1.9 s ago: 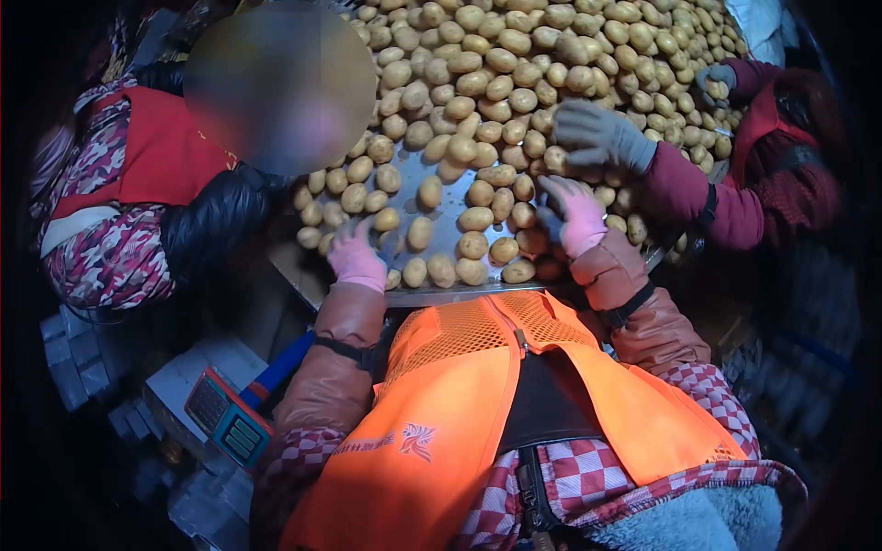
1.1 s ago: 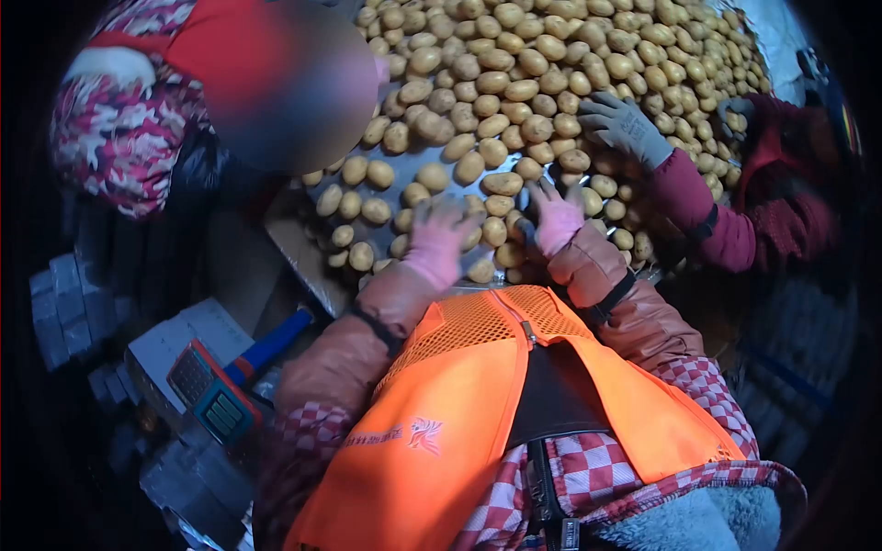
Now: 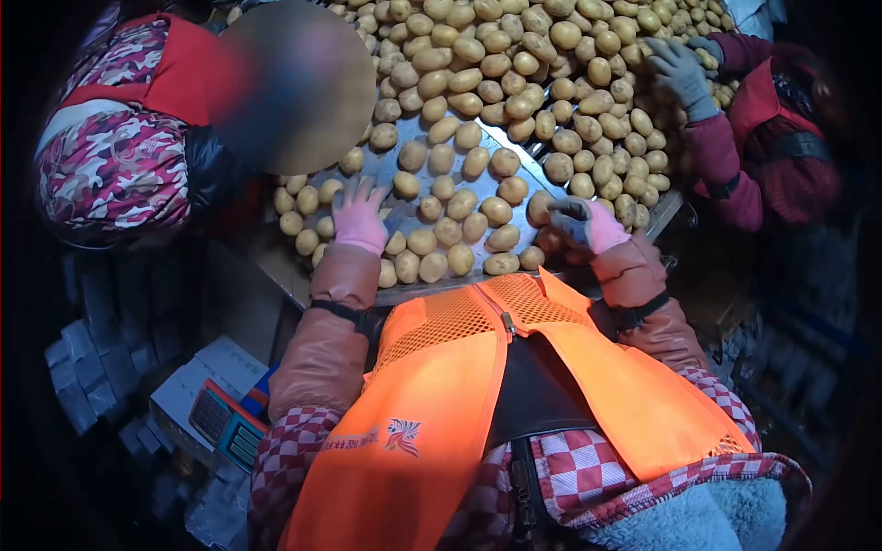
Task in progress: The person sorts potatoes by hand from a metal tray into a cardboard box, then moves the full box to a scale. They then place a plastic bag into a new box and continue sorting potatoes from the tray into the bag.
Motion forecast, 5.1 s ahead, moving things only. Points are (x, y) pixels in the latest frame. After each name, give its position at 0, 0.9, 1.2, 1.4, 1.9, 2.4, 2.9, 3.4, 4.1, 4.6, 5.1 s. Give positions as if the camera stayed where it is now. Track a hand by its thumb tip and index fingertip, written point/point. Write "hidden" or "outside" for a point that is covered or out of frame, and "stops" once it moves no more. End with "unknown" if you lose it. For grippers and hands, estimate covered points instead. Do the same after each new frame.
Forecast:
couple of small yellow potatoes: hidden hidden (449, 181) (473, 191) (640, 296) hidden hidden hidden hidden hidden hidden
left hand: (382, 207)/(384, 182) (389, 241)/(391, 219) (383, 225)/(397, 202) (414, 205)/(407, 178) (432, 148)/(418, 117) (393, 237)/(390, 204) (428, 245)/(440, 217) (379, 218)/(376, 191) (385, 249)/(373, 224) (414, 196)/(400, 173) (361, 224)/(352, 196)
right hand: (554, 224)/(550, 212) (433, 210)/(422, 195) (444, 181)/(435, 175) (477, 160)/(450, 171) (648, 287)/(636, 279) (651, 281)/(654, 271) (485, 215)/(489, 181) (475, 191)/(476, 151) (471, 239)/(462, 194) (437, 179)/(431, 148) (480, 189)/(490, 138)

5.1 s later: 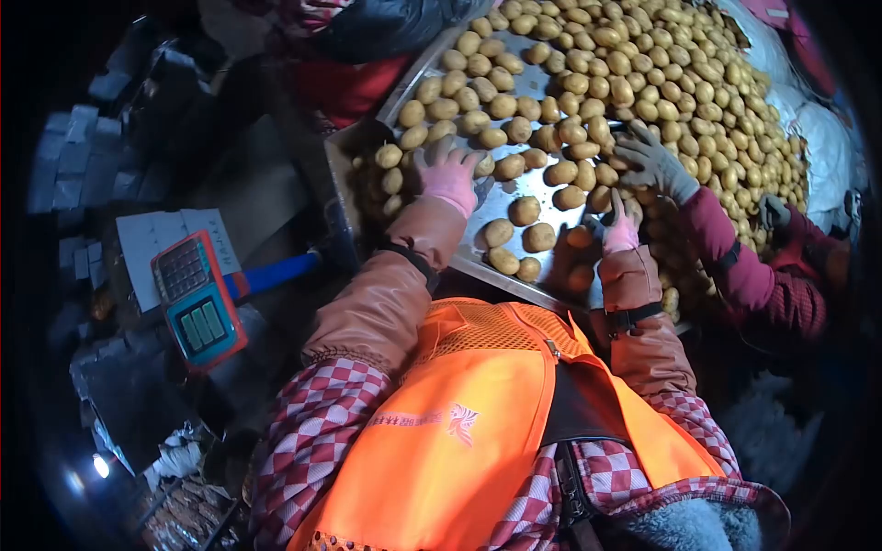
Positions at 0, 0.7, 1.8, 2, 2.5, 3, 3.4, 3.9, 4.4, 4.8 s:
white cardboard box with plastic liner: (367, 186) (367, 186) (396, 201) (382, 204) (374, 221) (373, 213) stops
left hand: (471, 188)/(478, 157) (424, 239)/(419, 210) (373, 253)/(353, 255) (356, 261)/(355, 263) (345, 279)/(345, 276) (383, 199)/(380, 170) (397, 223)/(397, 203) (409, 278)/(403, 257) (392, 289)/(389, 291) (395, 238)/(395, 226)
right hand: (584, 222)/(613, 187) (558, 220)/(565, 181) (444, 202)/(438, 178) (442, 216)/(433, 195) (495, 232)/(481, 214) (503, 227)/(496, 209) (506, 228)/(497, 208) (515, 232)/(501, 208) (473, 251)/(463, 233) (441, 311)/(432, 294)

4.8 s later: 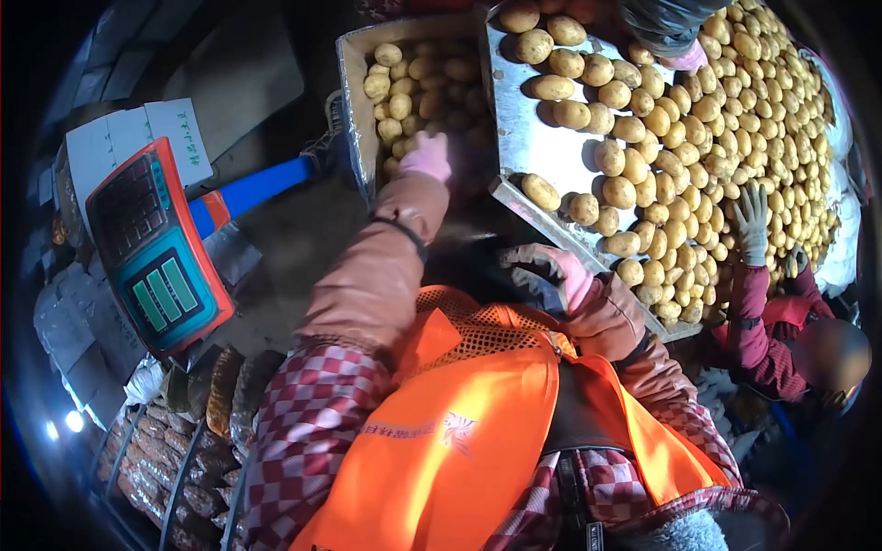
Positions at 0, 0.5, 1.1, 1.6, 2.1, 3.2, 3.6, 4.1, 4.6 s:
white cardboard box with plastic liner: (419, 117) (419, 117) (419, 117) (419, 117) (419, 117) (419, 117) (435, 140) stops
pair of yellow potatoes: hidden (517, 271) (519, 267) (549, 262) (665, 228) hidden hidden hidden hidden
left hand: (440, 159)/(439, 142) (418, 113)/(411, 93) (432, 107)/(438, 98) (433, 193)/(438, 169) (429, 71)/(430, 57) (451, 170)/(432, 156) (391, 183)/(382, 171) (477, 73)/(471, 54) (534, 146)/(538, 107)
right hand: (519, 282)/(510, 259) (513, 245)/(496, 251) (533, 252)/(500, 231) (573, 248)/(537, 226) (707, 251)/(675, 210) (457, 102)/(475, 39) (481, 87)/(493, 49) (640, 219)/(631, 192) (684, 244)/(649, 212)

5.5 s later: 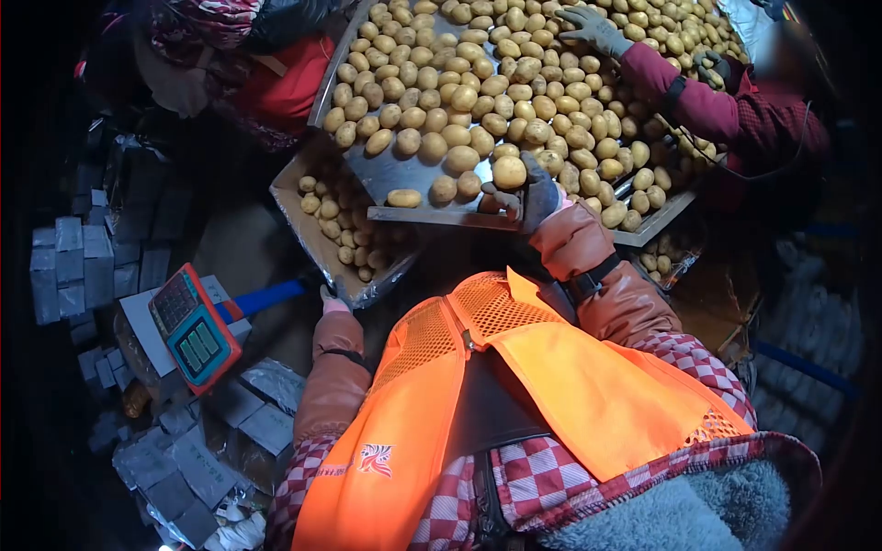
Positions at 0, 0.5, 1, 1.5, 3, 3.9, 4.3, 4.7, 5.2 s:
left hand: (339, 276)/(321, 281) (351, 283)/(345, 285) (366, 265)/(369, 251) (315, 165)/(293, 150) (352, 253)/(352, 240) (321, 341)/(322, 334) (337, 378)/(339, 370) (343, 425)/(341, 417) (321, 443)/(326, 445)
right hand: (528, 151)/(501, 154) (511, 161)/(480, 163) (410, 267)/(414, 261) (357, 270)/(346, 262) (406, 147)/(396, 136) (417, 91)/(412, 82) (478, 119)/(474, 93) (505, 133)/(517, 105) (303, 250)/(294, 243)

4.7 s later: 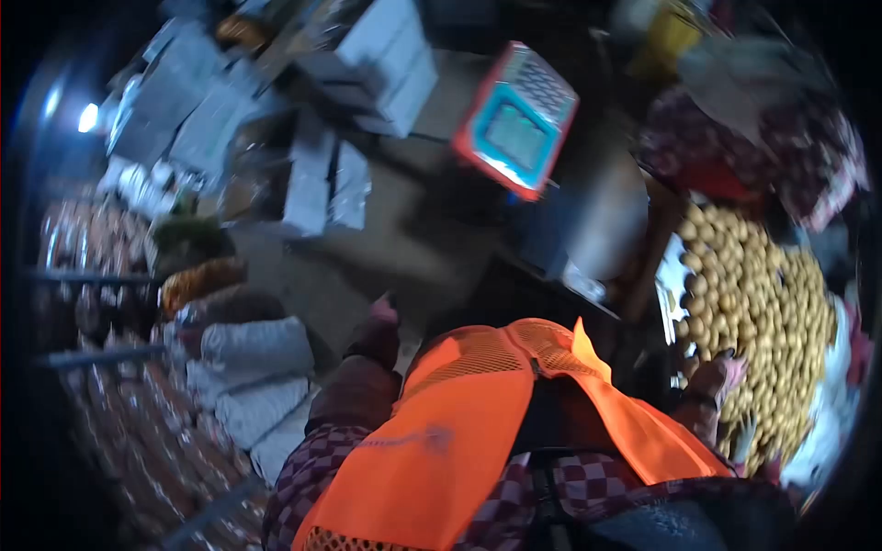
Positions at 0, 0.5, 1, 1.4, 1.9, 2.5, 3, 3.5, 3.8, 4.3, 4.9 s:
white cardboard box with plastic liner: (276, 176) (276, 176) (259, 192) (264, 194) (304, 224) (384, 192) (391, 258) (400, 268) (483, 299) (727, 338) (753, 390)
left hand: (389, 301)/(393, 293) (344, 279)/(341, 283) (273, 227)/(272, 230) (270, 236)/(270, 238) (307, 285)/(305, 284) (316, 228)/(310, 217) (339, 210)/(345, 205) (333, 216)/(345, 204) (461, 244)/(473, 217) (726, 311)/(725, 289) (713, 314)/(723, 294)
right hand: (715, 351)/(732, 350) (619, 235)/(621, 223) (512, 302)/(512, 292) (469, 334)/(474, 320) (515, 354)/(520, 348) (517, 395)/(526, 385) (498, 416)/(507, 409) (586, 380)/(592, 370) (654, 395)/(659, 386) (722, 450)/(730, 440) (724, 467)/(733, 450)

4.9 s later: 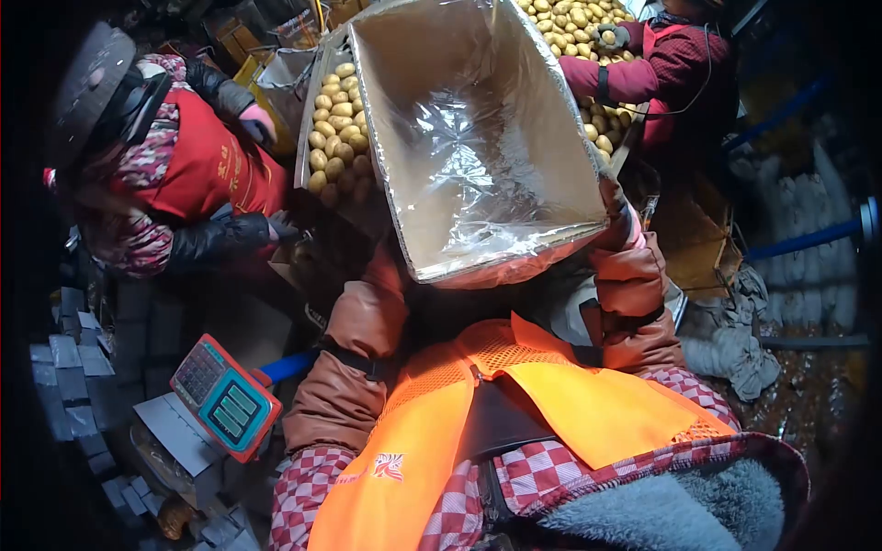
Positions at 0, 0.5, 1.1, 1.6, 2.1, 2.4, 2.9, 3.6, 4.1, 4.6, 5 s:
white cardboard box with plastic liner: (475, 145) (490, 137) (368, 248) (429, 415) (398, 359) (342, 287) (336, 270) (335, 264) stops
left hand: (376, 218)/(359, 198) (390, 142)/(359, 135) (231, 307)/(212, 304) (330, 519)/(319, 472) (330, 394)/(327, 390) (301, 319)/(301, 320) (336, 305)/(334, 308) stops
right hand: (587, 171)/(571, 148) (598, 190)/(570, 173) (595, 174)/(591, 167) (552, 177)/(553, 154) (553, 177)/(553, 152) (553, 174)/(553, 151) (547, 161)/(548, 148) (381, 212)/(366, 174) (353, 177)/(346, 169) (364, 181)/(364, 148) (339, 116)/(337, 107)

